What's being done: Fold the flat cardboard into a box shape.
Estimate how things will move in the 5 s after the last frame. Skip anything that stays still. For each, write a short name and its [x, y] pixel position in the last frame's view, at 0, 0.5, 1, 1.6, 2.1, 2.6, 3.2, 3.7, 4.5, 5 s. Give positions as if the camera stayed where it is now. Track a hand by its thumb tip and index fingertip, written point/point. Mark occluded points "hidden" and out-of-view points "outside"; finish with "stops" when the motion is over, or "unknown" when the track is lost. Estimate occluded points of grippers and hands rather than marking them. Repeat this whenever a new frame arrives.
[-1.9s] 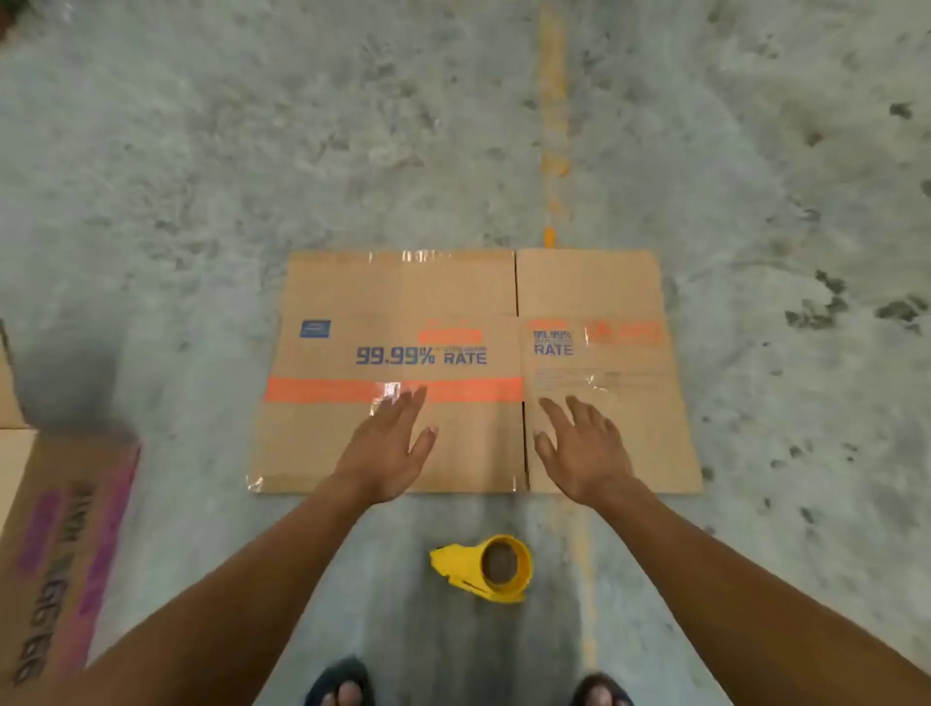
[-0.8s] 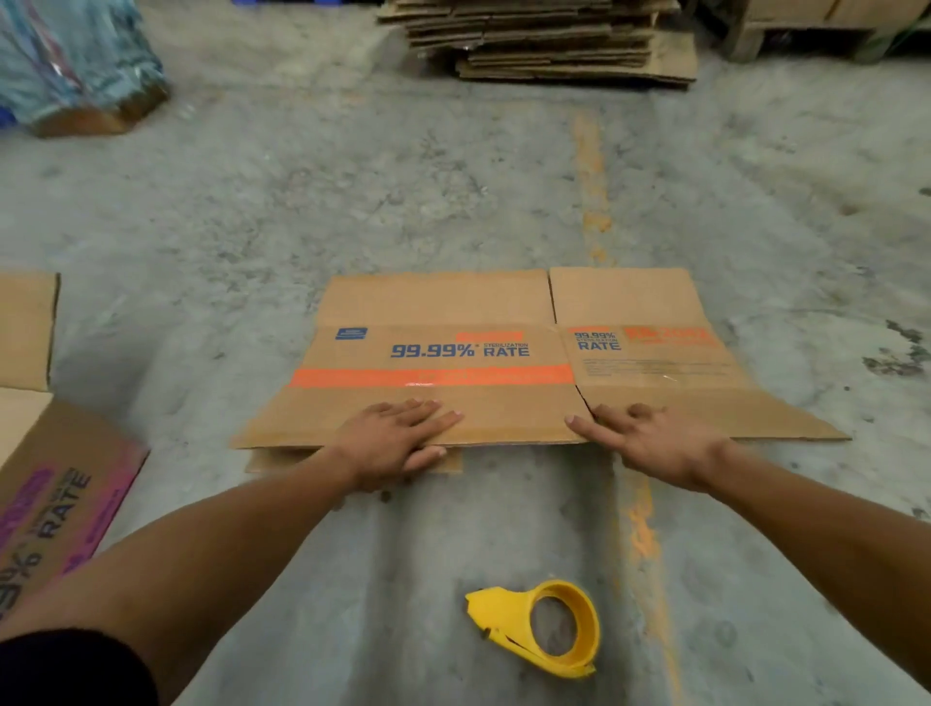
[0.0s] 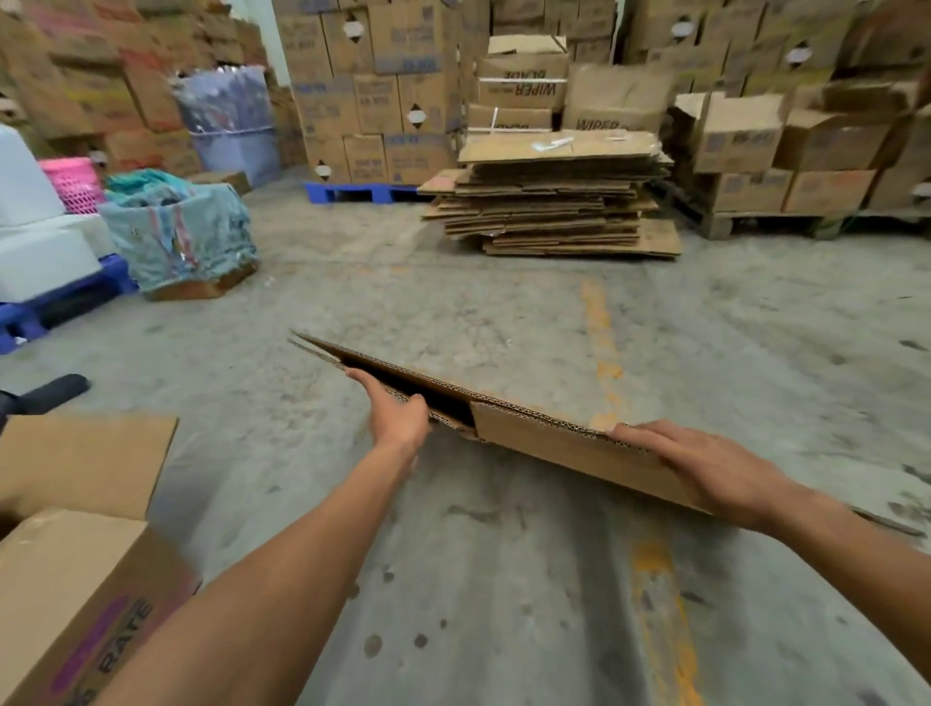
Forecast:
brown cardboard box with orange stripe: [545, 441] [642, 394] [610, 448] [597, 453] [594, 443] [606, 463] [601, 464] [611, 481] [624, 492] [620, 485]
left hand: [412, 401]/[341, 369] [430, 286]/[407, 207] [404, 305]/[420, 279] [435, 320]/[407, 270] [490, 347]/[446, 279] [536, 329]/[507, 311] [547, 455]/[533, 402] [530, 497]/[540, 443] [532, 484]/[539, 432] [623, 516]/[665, 455]
right hand: [669, 463]/[606, 428] [781, 325]/[766, 261] [791, 304]/[769, 275] [710, 310]/[714, 281] [666, 262]/[666, 294] [702, 366]/[683, 361] [699, 392]/[713, 375] [714, 411]/[740, 394] [658, 334]/[674, 322] [652, 372]/[674, 392]

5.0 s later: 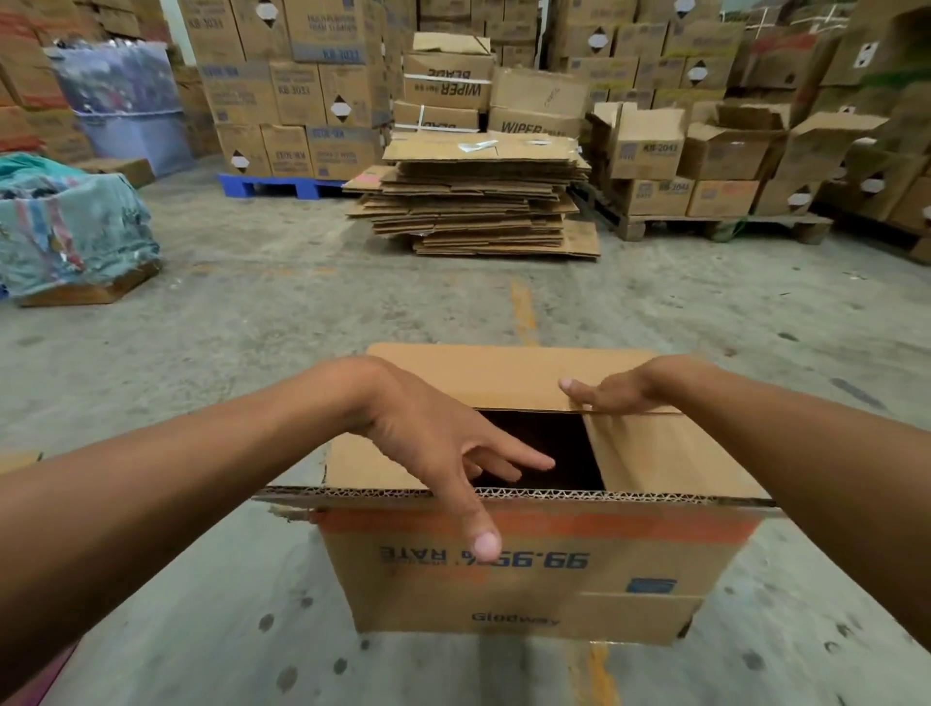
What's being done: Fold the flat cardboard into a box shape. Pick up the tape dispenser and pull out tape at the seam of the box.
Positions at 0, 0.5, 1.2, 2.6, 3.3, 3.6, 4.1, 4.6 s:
yellow tape dispenser: outside outside outside outside outside outside [506, 403] [533, 412]
left hand: [498, 544]/[555, 469] [459, 408]/[456, 368] [391, 418]/[392, 387] [426, 434]/[415, 398] [429, 432]/[414, 395] [429, 432]/[416, 396] [424, 432]/[417, 399] [450, 373]/[465, 409]
right hand: [556, 380]/[581, 396] [577, 380]/[588, 385] [624, 423]/[643, 404] outside/[410, 701] outside outside [491, 374]/[461, 350] [535, 372]/[501, 354]

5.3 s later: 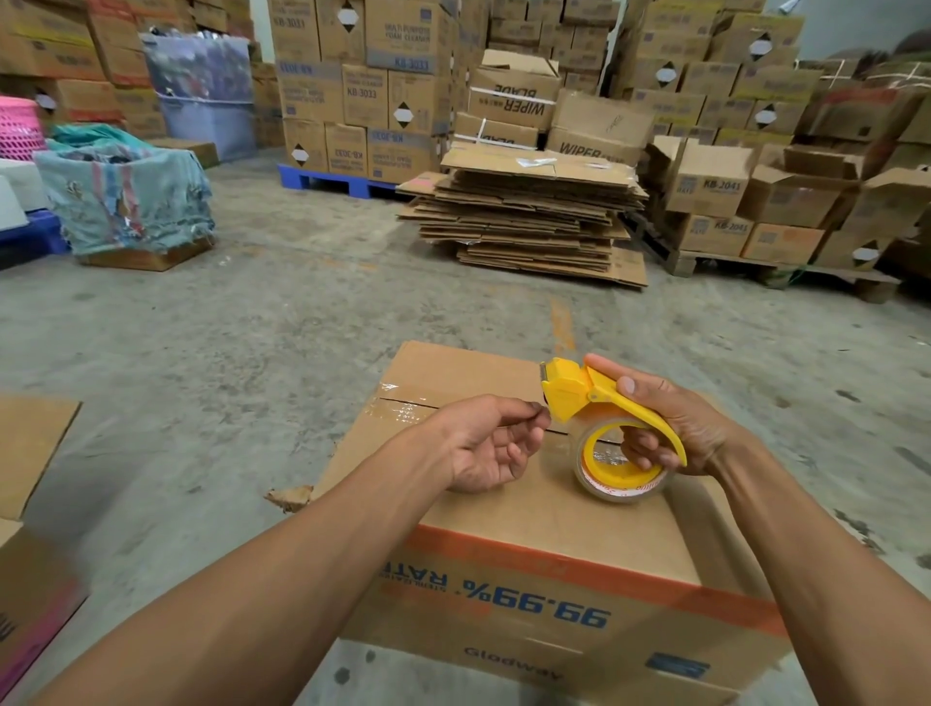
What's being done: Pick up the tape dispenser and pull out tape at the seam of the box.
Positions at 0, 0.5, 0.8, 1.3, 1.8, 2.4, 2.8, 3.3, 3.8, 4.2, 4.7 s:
brown cardboard box with orange stripe: [545, 531] [545, 531] [545, 531] [545, 531] [545, 531] [564, 516] [572, 522] [582, 523] [582, 523] [562, 521] [565, 516]
yellow tape dispenser: [612, 429] [608, 417] [577, 372] [543, 390] [539, 391] [541, 393] [541, 393] [590, 403] [624, 412] [620, 416] [719, 437]
left hand: [542, 415]/[546, 418] [441, 380]/[442, 385] [369, 348]/[371, 351] [356, 383]/[359, 385] [366, 397]/[373, 405] [400, 377]/[403, 369] [444, 418]/[442, 382] [450, 420]/[448, 381] [451, 425]/[449, 383] [530, 443]/[531, 399] [533, 441]/[537, 398]
right hand: [627, 382]/[580, 361] [597, 382]/[560, 359] [558, 347]/[527, 328] [516, 375]/[492, 362] [515, 377]/[490, 365] [513, 379]/[491, 368] [506, 382]/[485, 372] [552, 384]/[527, 376] [579, 398]/[552, 389] [572, 399]/[547, 391] [673, 418]/[637, 408]

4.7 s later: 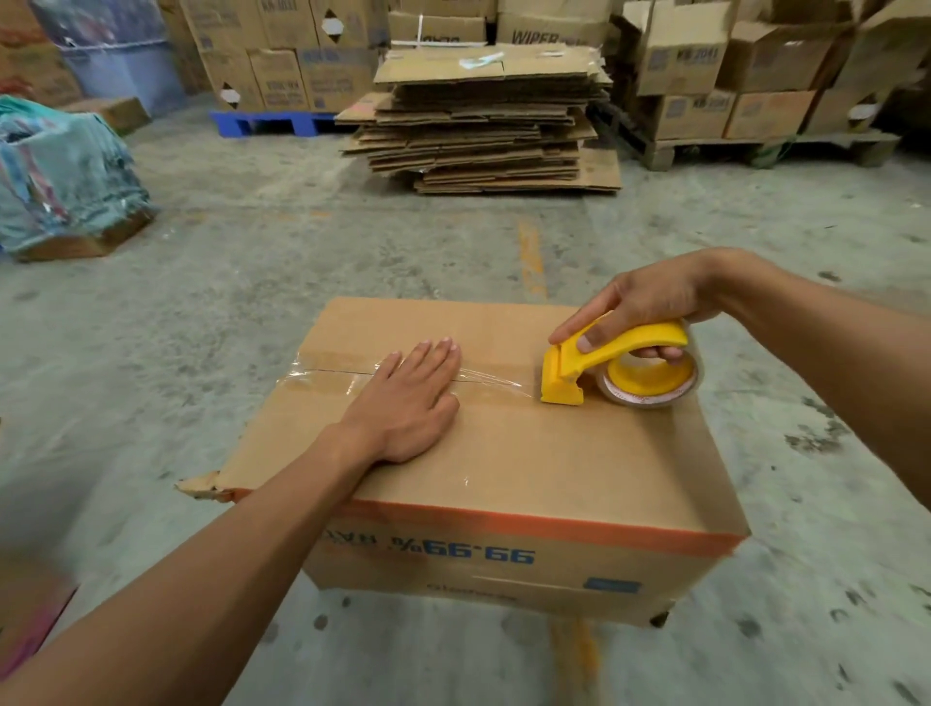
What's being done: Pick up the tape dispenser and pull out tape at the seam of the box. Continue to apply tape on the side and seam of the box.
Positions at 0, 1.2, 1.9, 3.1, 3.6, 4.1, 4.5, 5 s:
brown cardboard box with orange stripe: [495, 459] [453, 438] [451, 428] [443, 414] [443, 421] [462, 431] stops
yellow tape dispenser: [623, 364] [744, 361] [803, 397] [839, 499] [763, 476] [765, 458] [820, 404] [841, 387]
left hand: [450, 391]/[458, 343] [662, 409]/[642, 354] [689, 425]/[651, 358] [689, 426]/[648, 365] [705, 412]/[717, 372] [740, 410]/[697, 416] [716, 354]/[723, 350] [753, 264]/[721, 331]
right hand: [586, 347]/[554, 340] [701, 349]/[665, 339] [753, 390]/[717, 375] [788, 485]/[770, 458] [748, 445]/[745, 419] [758, 415]/[770, 402] [851, 363]/[841, 333] [914, 319]/[816, 280]

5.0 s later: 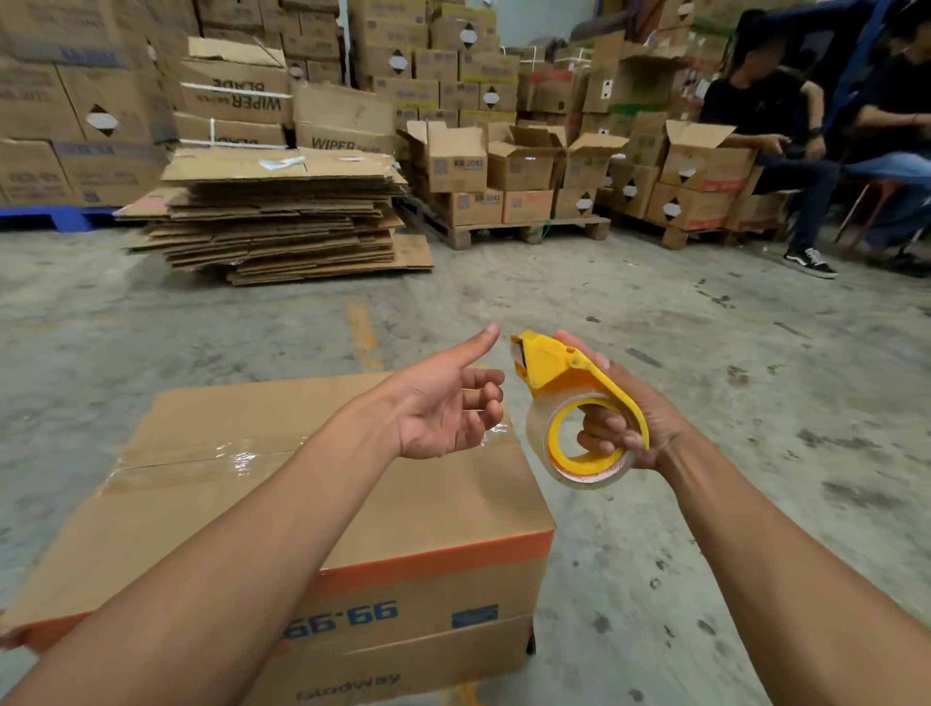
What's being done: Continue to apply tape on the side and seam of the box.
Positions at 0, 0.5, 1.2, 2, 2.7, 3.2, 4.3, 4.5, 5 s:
brown cardboard box with orange stripe: [305, 531] [305, 531] [305, 531] [305, 531] [305, 531] [305, 531] [336, 517] [330, 512] [340, 505]
yellow tape dispenser: [579, 408] [591, 410] [600, 416] [615, 473] [525, 425] [500, 413] [501, 419] [498, 416] [533, 486]
left hand: [505, 330]/[501, 382] [520, 332]/[522, 392] [522, 373]/[551, 404] [441, 429]/[446, 438] [491, 355]/[491, 364] [480, 360]/[479, 368] [483, 345]/[492, 370] [477, 356]/[499, 364] [471, 376]/[499, 377]
right hand: [597, 355]/[550, 335] [609, 358]/[560, 336] [621, 364]/[566, 340] [602, 426]/[565, 405] [510, 382]/[513, 362] [487, 371]/[495, 352] [495, 369]/[501, 356] [491, 372]/[487, 364] [517, 429]/[512, 432]

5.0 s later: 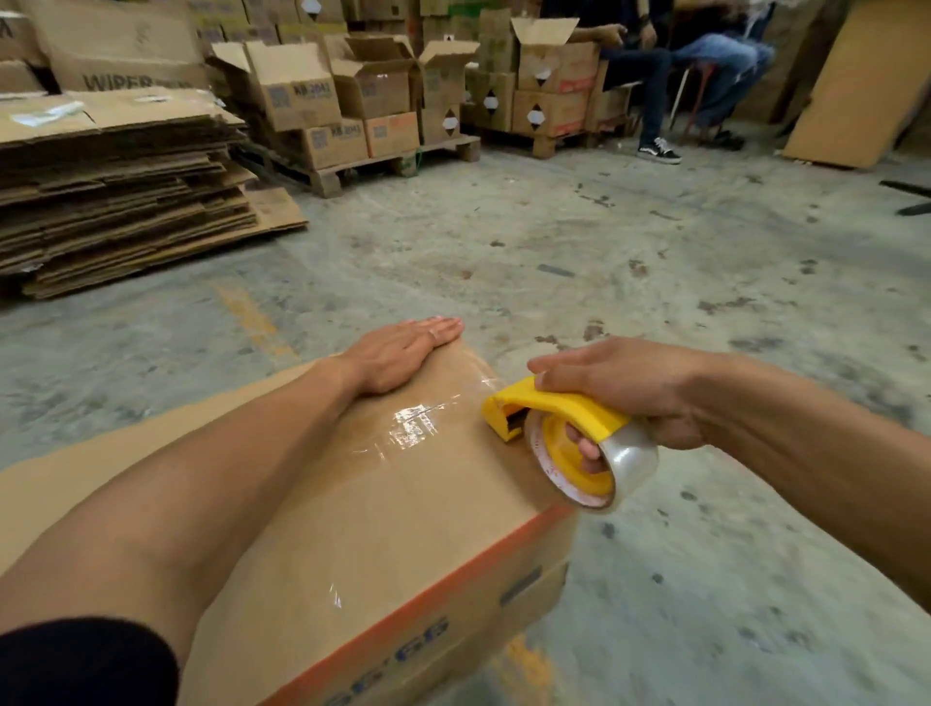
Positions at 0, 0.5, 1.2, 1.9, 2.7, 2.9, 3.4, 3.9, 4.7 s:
brown cardboard box with orange stripe: [313, 524] [311, 532] [294, 561] [298, 545] [291, 551] [294, 551] [294, 538] [301, 552] [404, 481]
yellow tape dispenser: [570, 438] [592, 460] [656, 531] [700, 593] outside outside outside outside outside
left hand: [433, 334]/[461, 326] [501, 400]/[528, 380] [524, 414]/[543, 398] [550, 443]/[572, 431] [567, 476]/[576, 433] [590, 481]/[574, 431] [590, 457]/[578, 441] [558, 487]/[529, 420] outside/[175, 657]
right hand: [536, 380]/[521, 385] [553, 401]/[539, 408] [629, 472]/[607, 427] [674, 533]/[638, 472] outside [584, 680]/outside outside outside outside

